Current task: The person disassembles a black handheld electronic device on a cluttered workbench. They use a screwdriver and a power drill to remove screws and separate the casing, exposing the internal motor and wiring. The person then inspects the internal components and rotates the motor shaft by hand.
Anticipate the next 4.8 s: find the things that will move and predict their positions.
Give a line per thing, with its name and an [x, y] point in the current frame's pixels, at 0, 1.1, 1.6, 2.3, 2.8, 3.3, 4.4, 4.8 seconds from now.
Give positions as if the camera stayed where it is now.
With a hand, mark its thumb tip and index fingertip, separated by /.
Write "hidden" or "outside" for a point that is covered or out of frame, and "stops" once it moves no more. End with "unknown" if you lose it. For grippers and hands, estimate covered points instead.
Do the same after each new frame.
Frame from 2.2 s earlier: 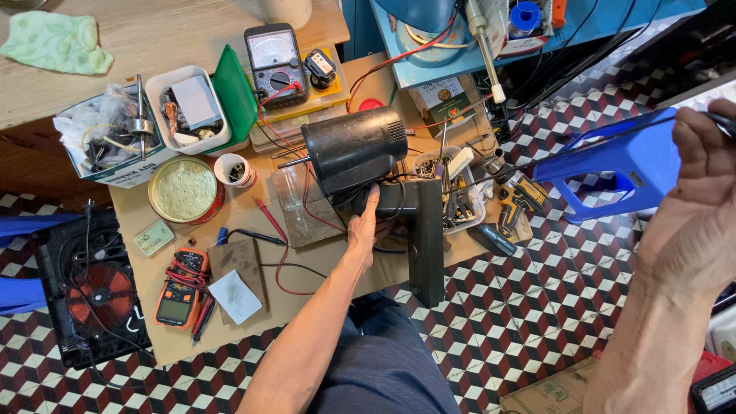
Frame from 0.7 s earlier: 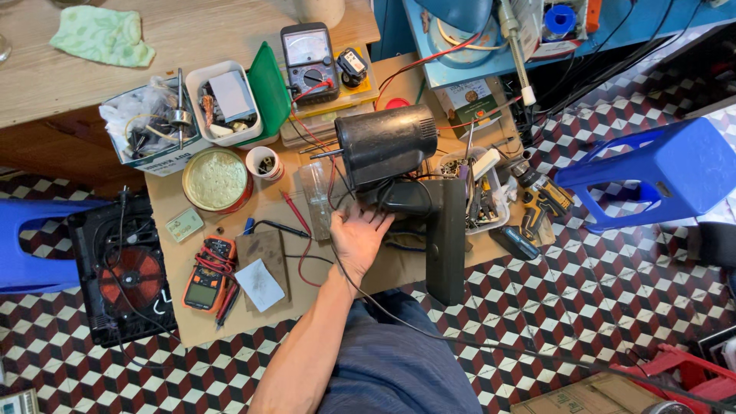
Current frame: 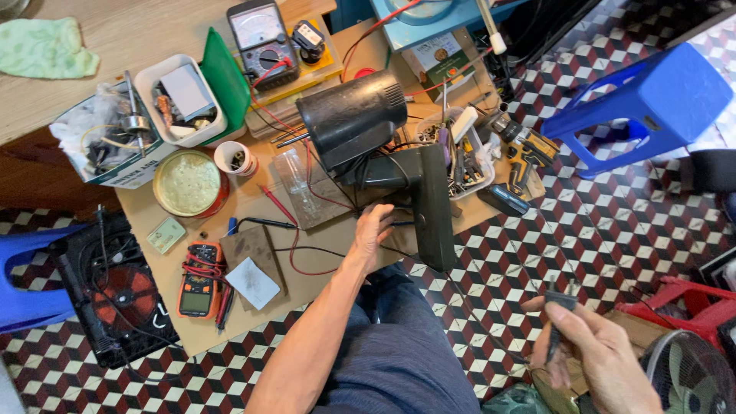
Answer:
black fan motor with neck and base housing: [382, 168] [405, 171] [414, 182] [406, 158] stops
black power cord with plug: [560, 305] hidden hidden outside outside outside outside outside
left hand: [387, 206]/[386, 201] [379, 184]/[395, 180] [394, 182]/[397, 175] [425, 186]/[424, 206] outside outside outside outside

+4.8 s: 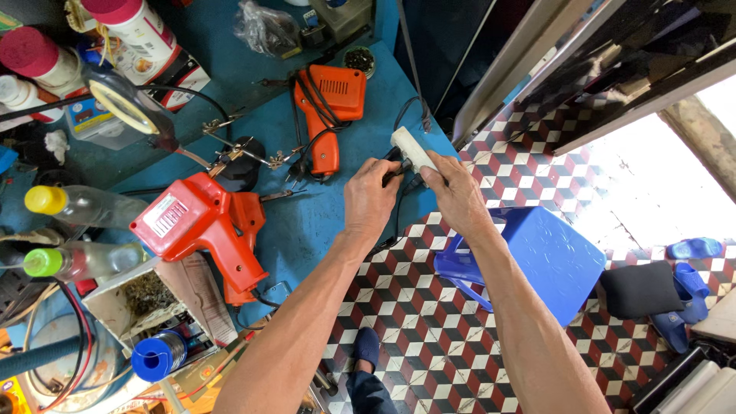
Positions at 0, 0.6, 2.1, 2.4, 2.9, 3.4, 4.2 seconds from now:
black power cord with plug: [397, 170] [412, 186] hidden hidden hidden hidden hidden
white power strip: [413, 151] [423, 167] hidden hidden hidden hidden hidden
left hand: [400, 174]/[398, 166] [394, 254]/[375, 213] outside outside outside outside outside
right hand: [427, 170]/[430, 154] [452, 215]/[473, 185] outside outside outside outside outside

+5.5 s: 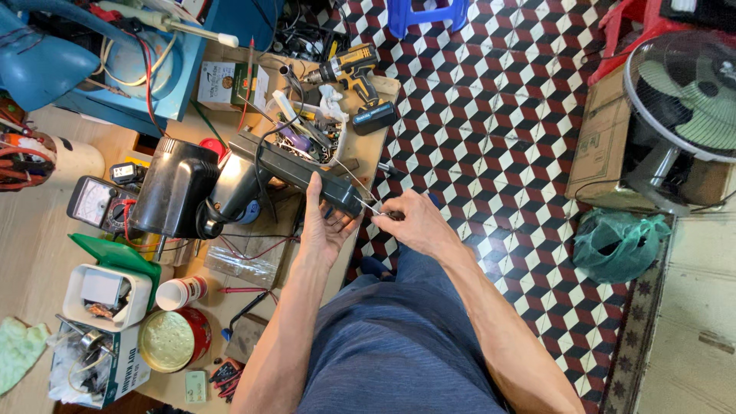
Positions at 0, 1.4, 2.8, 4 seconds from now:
black fan motor with neck and base housing: [236, 184] [232, 192] [225, 179] [219, 176]
left hand: [312, 182]/[342, 193] [323, 195]/[349, 204] [325, 194]/[344, 197] [332, 193]/[341, 197]
right hand: [376, 220]/[382, 217] [378, 201]/[369, 196] [359, 216]/[359, 223] [367, 222]/[362, 214]

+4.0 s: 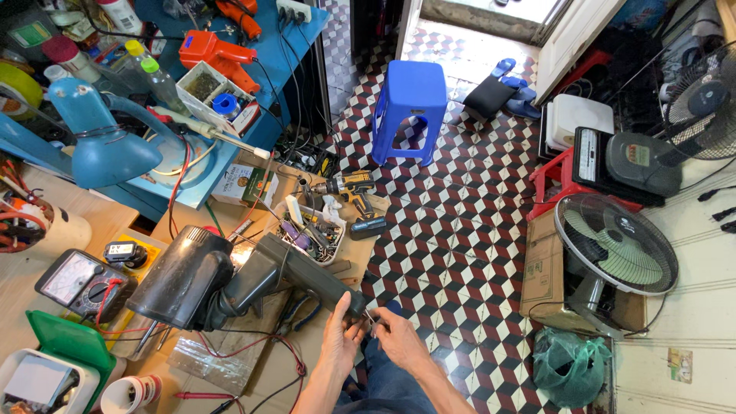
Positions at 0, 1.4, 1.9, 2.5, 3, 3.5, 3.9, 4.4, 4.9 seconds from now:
black fan motor with neck and base housing: [247, 282] [248, 281] [248, 280] [262, 278] [265, 279] [266, 275] [264, 280] [267, 276] [270, 272]
left hand: [344, 298]/[350, 302] [345, 297]/[351, 300] [345, 296]/[352, 297] [351, 298]/[354, 301] [354, 298]/[357, 301] [356, 296]/[357, 298] [356, 298]/[355, 302] [355, 294]/[355, 296] [359, 291]/[356, 292]
right hand: [377, 326]/[371, 319] [370, 311]/[369, 310] [372, 313]/[366, 312] [382, 317]/[376, 310] [388, 316]/[383, 310] [388, 315]/[384, 311] [387, 317]/[385, 316] [385, 315]/[385, 314] [386, 310]/[386, 308]

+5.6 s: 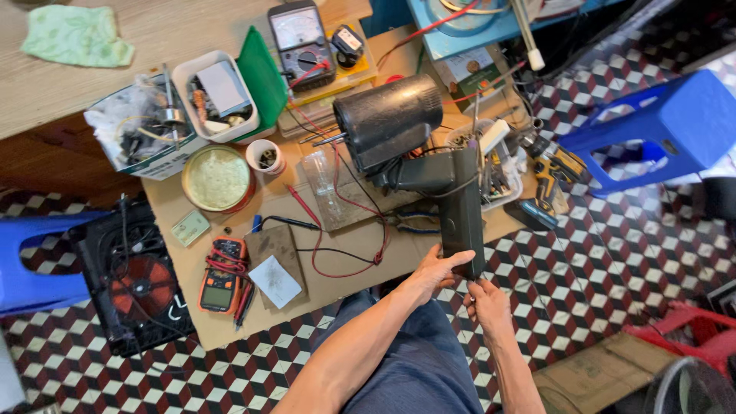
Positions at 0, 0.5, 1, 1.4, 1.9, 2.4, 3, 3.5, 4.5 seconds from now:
black fan motor with neck and base housing: [420, 173] [422, 170] [432, 183] stops
left hand: [469, 258]/[450, 249] [322, 197]/[320, 192] [327, 153]/[323, 137] [326, 151]/[324, 144] [323, 155]/[322, 150] [323, 156]/[323, 150] [328, 163]/[324, 145] [321, 151]/[322, 154] [322, 161]/[324, 161]

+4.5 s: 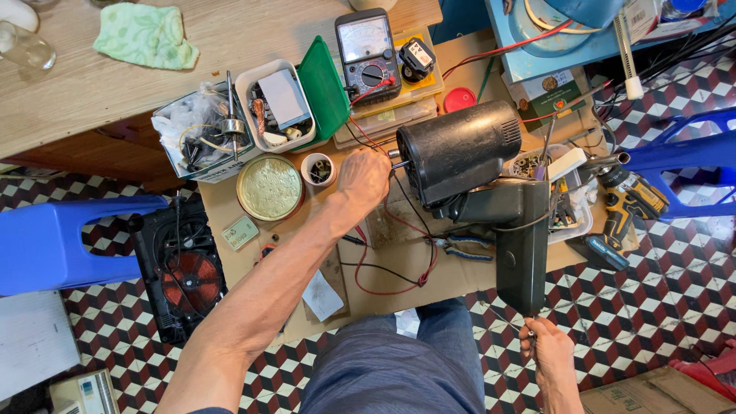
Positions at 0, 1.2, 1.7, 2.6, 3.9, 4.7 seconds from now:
black fan motor with neck and base housing: [489, 201] [493, 195] [473, 199] [493, 194] [504, 189] [505, 197]
left hand: [377, 175]/[379, 175] [472, 284]/[464, 299] [534, 298]/[511, 284] [558, 303]/[544, 298] [583, 303]/[568, 302] [582, 305]/[569, 303]
right hand: [530, 320]/[523, 325] [541, 320]/[533, 316] [536, 323]/[527, 316] [559, 341]/[548, 338] [563, 330]/[556, 337] [580, 346]/[571, 351]

